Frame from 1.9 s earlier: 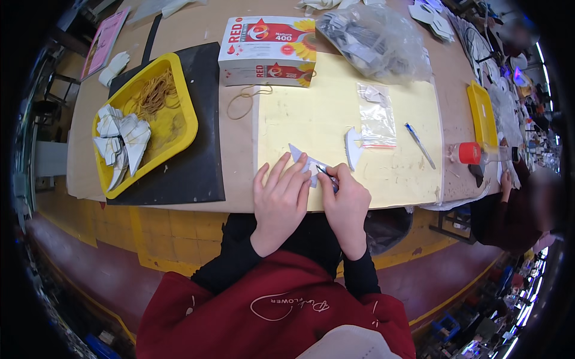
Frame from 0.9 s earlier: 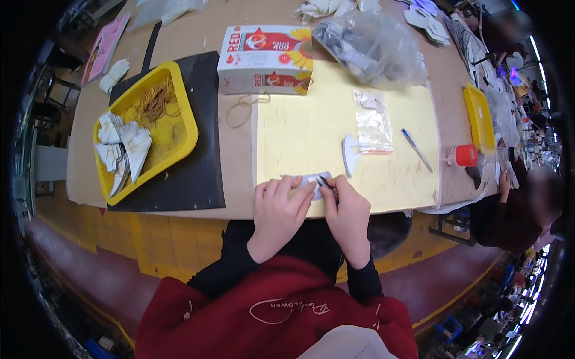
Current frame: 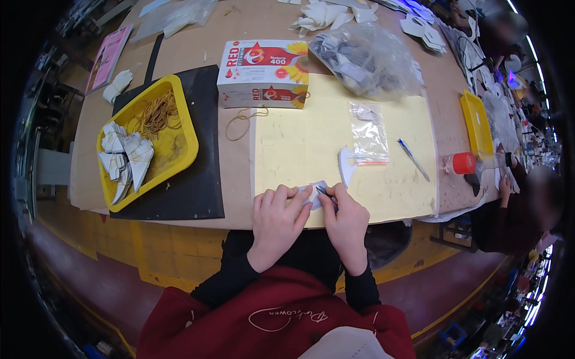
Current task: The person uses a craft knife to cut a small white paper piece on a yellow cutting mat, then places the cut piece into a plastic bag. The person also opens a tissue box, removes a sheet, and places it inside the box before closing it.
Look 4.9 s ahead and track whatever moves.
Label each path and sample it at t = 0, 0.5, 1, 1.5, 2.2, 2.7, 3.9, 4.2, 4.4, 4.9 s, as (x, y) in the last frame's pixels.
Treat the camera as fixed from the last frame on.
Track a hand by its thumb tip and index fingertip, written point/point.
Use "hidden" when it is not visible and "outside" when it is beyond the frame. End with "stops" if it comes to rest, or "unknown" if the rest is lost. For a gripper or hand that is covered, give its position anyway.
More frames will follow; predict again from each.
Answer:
left hand: (306, 204)/(308, 187) (306, 204)/(309, 189) (307, 204)/(308, 188) (314, 211)/(312, 198) stops

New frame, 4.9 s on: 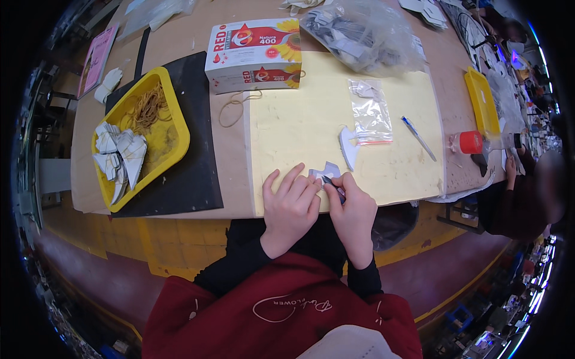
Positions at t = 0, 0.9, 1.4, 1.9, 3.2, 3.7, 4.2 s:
blue and red thread snips: (336, 188) (340, 185) (338, 185) (342, 182) (343, 184) (345, 179) (342, 170)
right hand: (328, 184)/(336, 186) (333, 182)/(340, 183) (331, 181)/(338, 183) (336, 181)/(343, 181) (337, 181)/(343, 183) (339, 181)/(347, 179) (341, 172)/(347, 165)

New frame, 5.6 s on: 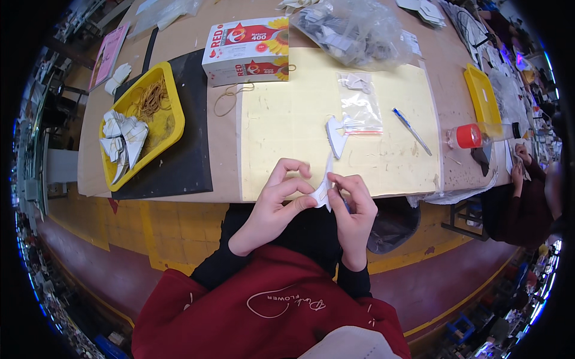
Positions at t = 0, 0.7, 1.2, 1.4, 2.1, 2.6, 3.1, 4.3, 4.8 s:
grey and white pointed fabric piece: (323, 189) (311, 184) (312, 181) (313, 180) (314, 172) (321, 176) (322, 174) (316, 156) (349, 184)
blue and red thread snips: (345, 201) (334, 218) (333, 217) (334, 217) (329, 190) (384, 166) stops
left hand: (314, 198)/(311, 196) (309, 192)/(300, 193) (309, 196)/(302, 194) (310, 196)/(303, 194) (313, 190)/(305, 192) (306, 193)/(297, 196) (309, 198)/(299, 197) (295, 165)/(295, 172) (323, 209)/(325, 189)
right hand: (331, 188)/(331, 176) (314, 206)/(318, 189) (315, 208)/(315, 192) (316, 208)/(315, 193) (317, 198)/(321, 185) (382, 158)/(387, 141) (316, 194)/(320, 186) (452, 223)/(463, 216) (352, 189)/(352, 180)

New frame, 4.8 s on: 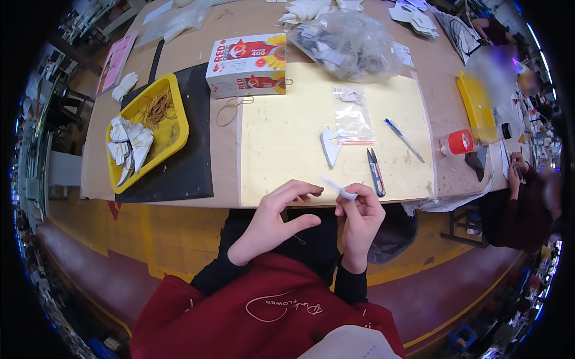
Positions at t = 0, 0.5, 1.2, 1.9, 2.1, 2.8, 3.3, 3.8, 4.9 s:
grey and white pointed fabric piece: (341, 190) (323, 188) (295, 171) (272, 163) (278, 159) stops
small beige cut-out piece: hidden hidden (403, 184) (310, 187) (300, 190) (297, 200) (311, 198) (321, 180) hidden
left hand: (317, 213)/(319, 195) (307, 199)/(310, 195) (274, 168)/(277, 163) (265, 167)/(271, 154) (287, 191)/(293, 181) (293, 198)/(296, 193) (303, 198)/(300, 196) (310, 182)/(305, 180) (318, 181)/(312, 175)
right hand: (345, 195)/(345, 186) (316, 207)/(326, 193) (404, 187)/(401, 177) (315, 193)/(310, 186) (309, 195)/(304, 189) (308, 207)/(306, 208) (322, 202)/(321, 201) (339, 187)/(335, 183) (419, 195)/(414, 195)

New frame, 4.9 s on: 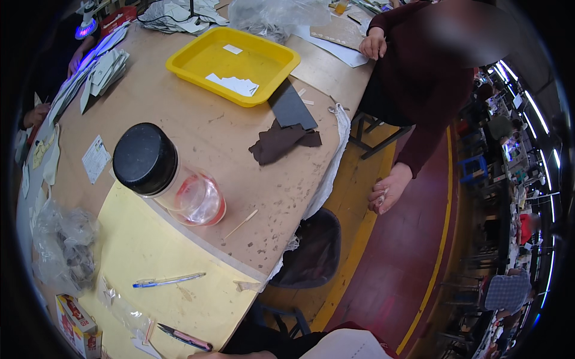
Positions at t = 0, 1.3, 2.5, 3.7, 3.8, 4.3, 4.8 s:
small beige cut-out piece: hidden (189, 349) (171, 337) (183, 347) (183, 353) outside (191, 353)
left hand: (182, 355)/(178, 350) (195, 357)/(190, 358) (174, 348)/(173, 336) (177, 348)/(175, 345) (180, 351)/(177, 348) outside (154, 334)/(144, 324)
right hand: outside (195, 350)/(196, 347) (188, 350)/(179, 345) outside/(196, 356) outside/(186, 353) (192, 355)/(187, 352) (191, 351)/(185, 350)

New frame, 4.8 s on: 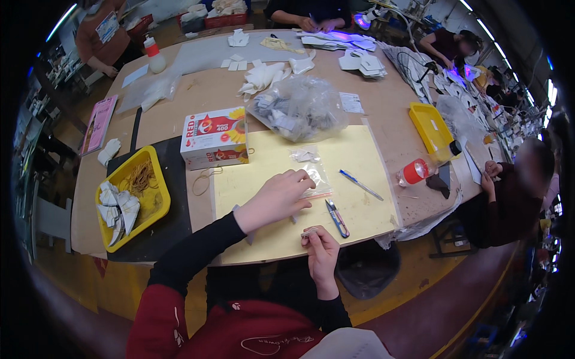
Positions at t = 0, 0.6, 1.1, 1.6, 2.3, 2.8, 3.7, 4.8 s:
small beige cut-out piece: (305, 236) (321, 195) (296, 166) (290, 151) hidden hidden hidden (266, 136)
small clear zip bag: (310, 171) (302, 175) (293, 180) (287, 173) (242, 148) (230, 141) (260, 162) (275, 158)
left hand: (306, 202)/(307, 191) (285, 169)/(294, 164) (283, 162)/(290, 153) (275, 154)/(279, 148) (234, 138)/(238, 129) (222, 135)/(227, 133) (252, 145)/(253, 130) (260, 135)/(265, 142)
right hand: (310, 234)/(306, 231) (325, 198)/(327, 191) (306, 171)/(307, 166) (298, 152)/(297, 148) (256, 145)/(255, 135) (249, 145)/(253, 142) (266, 136)/(262, 135) (279, 145)/(283, 138)

